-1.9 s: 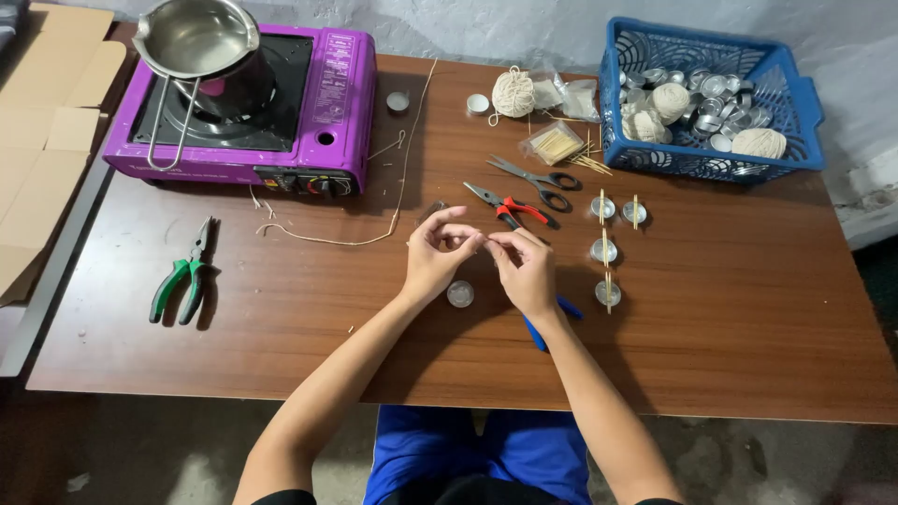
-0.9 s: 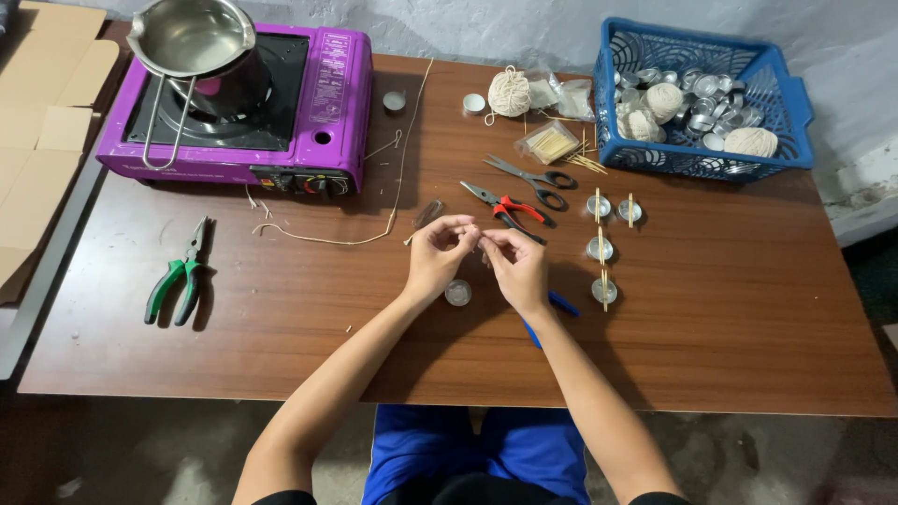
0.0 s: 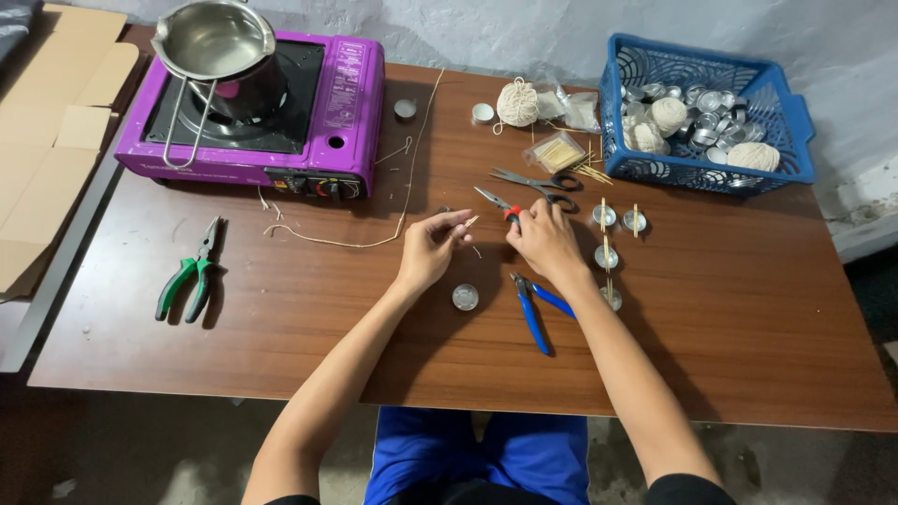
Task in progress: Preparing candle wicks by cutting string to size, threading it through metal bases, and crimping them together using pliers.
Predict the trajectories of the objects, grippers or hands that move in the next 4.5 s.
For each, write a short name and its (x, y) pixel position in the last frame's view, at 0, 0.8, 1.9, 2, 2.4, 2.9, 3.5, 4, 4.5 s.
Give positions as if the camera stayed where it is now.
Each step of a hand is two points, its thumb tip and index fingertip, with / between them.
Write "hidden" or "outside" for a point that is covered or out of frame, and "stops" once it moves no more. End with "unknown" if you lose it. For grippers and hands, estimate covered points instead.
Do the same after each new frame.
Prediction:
red and black needle-nose pliers: (515, 215) (504, 248) (501, 245) (500, 245) (503, 246) (501, 243) stops
right hand: (513, 229)/(529, 229) (510, 260)/(515, 269) (506, 257)/(510, 268) (506, 257)/(509, 269) (511, 258)/(518, 274) (508, 255)/(516, 274) (504, 253)/(504, 265) stops

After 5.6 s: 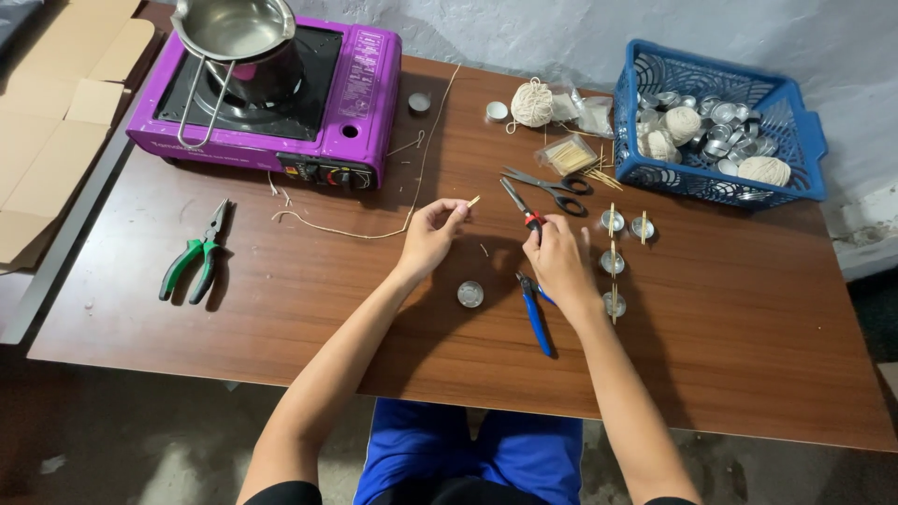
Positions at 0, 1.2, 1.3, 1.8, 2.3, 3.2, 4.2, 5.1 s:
pair of wooden toothpicks: (467, 205) (477, 215) (479, 217) (495, 224) stops
left hand: (466, 206)/(470, 203) (467, 207)/(466, 204) (470, 210)/(467, 205) (485, 222)/(479, 216) (486, 223)/(479, 218) (490, 230)/(487, 228) stops
right hand: (532, 234)/(542, 240) (503, 247)/(503, 233) (510, 237)/(513, 221) (514, 228)/(523, 219) (510, 231)/(518, 221) (501, 236)/(520, 215) (499, 237)/(503, 230) (499, 235)/(498, 230)

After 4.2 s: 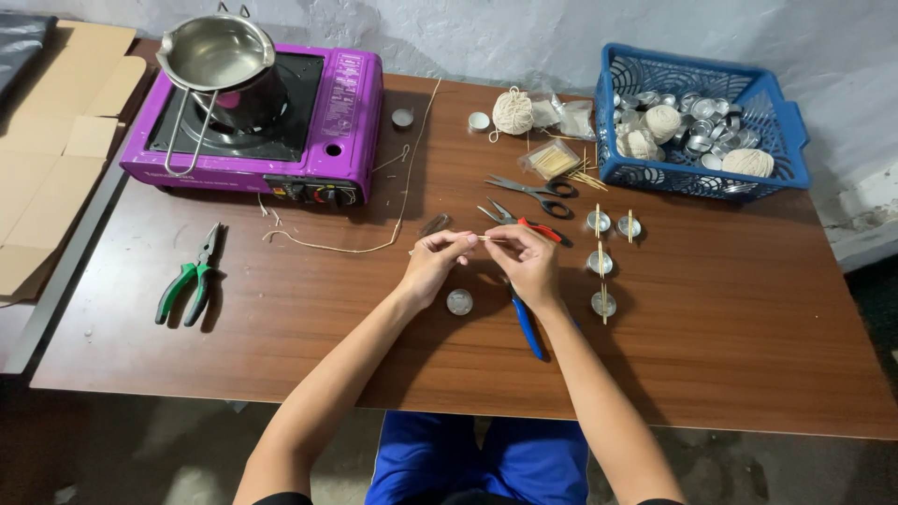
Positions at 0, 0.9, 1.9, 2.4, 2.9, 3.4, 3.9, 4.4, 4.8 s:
pair of wooden toothpicks: (480, 238) (478, 236) (479, 244) (481, 245) (477, 247) (466, 285) (462, 302) stops
left hand: (476, 239)/(473, 236) (477, 236)/(475, 233) (479, 245)/(476, 243) (479, 247)/(476, 242) (473, 245)/(473, 242) (459, 277)/(459, 263) (463, 290)/(464, 275) stops
right hand: (483, 243)/(486, 236) (483, 241)/(481, 235) (483, 245)/(483, 245) (485, 244)/(490, 246) (482, 246)/(487, 248) (469, 299)/(471, 302) (460, 322)/(459, 323) (455, 323)/(456, 321) (452, 327)/(456, 322)

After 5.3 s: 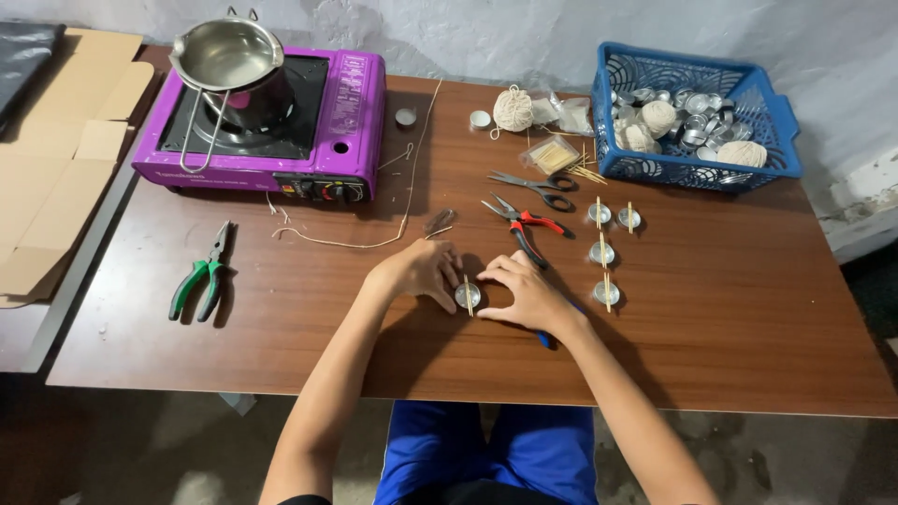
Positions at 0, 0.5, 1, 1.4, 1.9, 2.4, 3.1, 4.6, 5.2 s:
small metal tealight cup: (467, 295) (469, 292) (604, 261) (635, 254) stops
small metal tealight cup: hidden hidden hidden hidden hidden hidden hidden (680, 145) (562, 243)
pair of wooden toothpicks: (467, 295) (469, 292) (603, 258) (635, 254) stops
left hand: (452, 317)/(457, 272) (454, 314)/(456, 269) (458, 308)/(458, 271) (478, 279)/(469, 266) (479, 274)/(472, 261) (481, 263)/(470, 260) (482, 263)/(472, 258) (481, 263)/(470, 259) (437, 223)/(437, 210)
right hand: (481, 316)/(479, 281) (474, 309)/(476, 283) (607, 280)/(611, 255) (635, 274)/(638, 250) (681, 226)/(679, 211) (682, 146)/(685, 129) (676, 142)/(693, 126) (683, 152)/(673, 145) (572, 231)/(560, 226)

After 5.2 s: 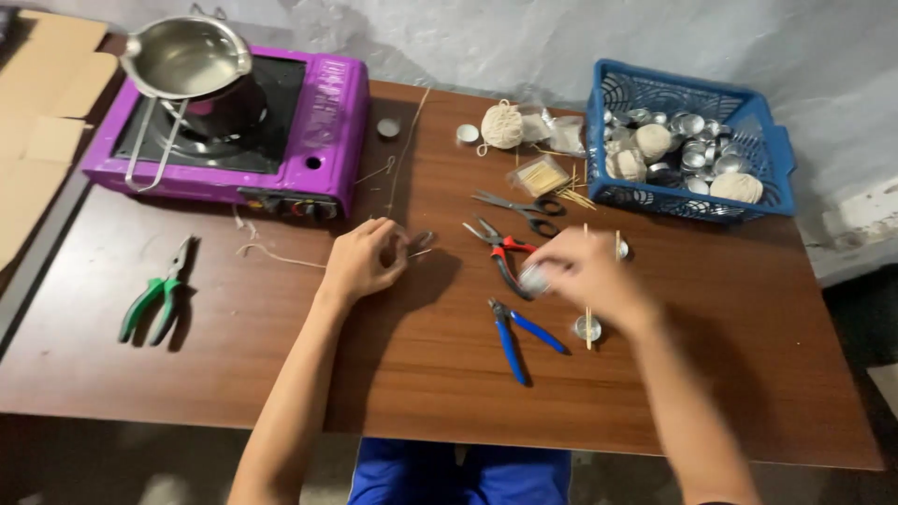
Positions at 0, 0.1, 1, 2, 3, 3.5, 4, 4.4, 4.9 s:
black-handled scissors: (522, 209) (522, 209) (510, 208) (475, 280) (468, 290) (519, 213) (509, 211) stops
small metal tealight cup: (533, 279) (478, 320) (441, 342) stops
short piece of wick string: (422, 252) (422, 252) (426, 247) (438, 243) (423, 242) (417, 241) (420, 256) (433, 262) (416, 240)
left hand: (402, 252)/(402, 238) (405, 263)/(403, 246) (417, 256)/(412, 248) (432, 251)/(411, 241) (414, 249)/(408, 236) (406, 252)/(406, 244) (419, 245)/(417, 236) (429, 258)/(426, 249) (387, 262)/(379, 255)
right hand: (543, 269)/(531, 264) (481, 312)/(470, 309) (536, 226)/(526, 202) (483, 308)/(462, 288) (456, 307)/(458, 309) (531, 234)/(525, 212) (519, 223)/(517, 209) (440, 267)/(438, 257) (415, 250)/(424, 242)

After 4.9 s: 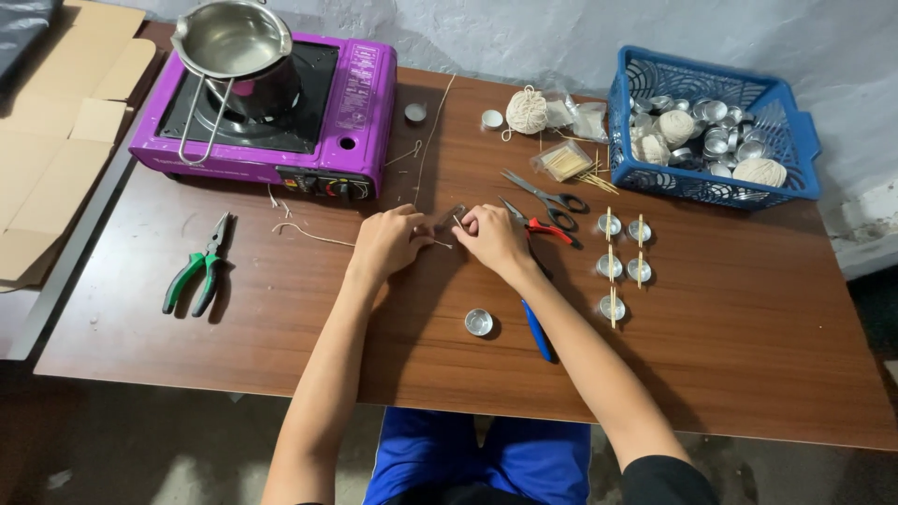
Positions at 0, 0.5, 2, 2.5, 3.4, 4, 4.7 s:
blue-handled wire cutters: (535, 320) (535, 320) (535, 320) (535, 320) (552, 292) (508, 270) (501, 263)
short piece of wick string: (457, 222) (468, 256) hidden (472, 256) stops
small coil of thin wire: (453, 215) (452, 214) (491, 248) (482, 237) (484, 229) stops
left hand: (429, 242)/(421, 235) (449, 225)/(439, 211) (482, 250)/(480, 229) (475, 242)/(476, 222) stops
right hand: (455, 232)/(465, 225) (479, 260)/(479, 253) (506, 225)/(507, 214) (527, 272)/(536, 259) (547, 318)/(554, 319) (505, 271)/(500, 282) (495, 276)/(493, 270)

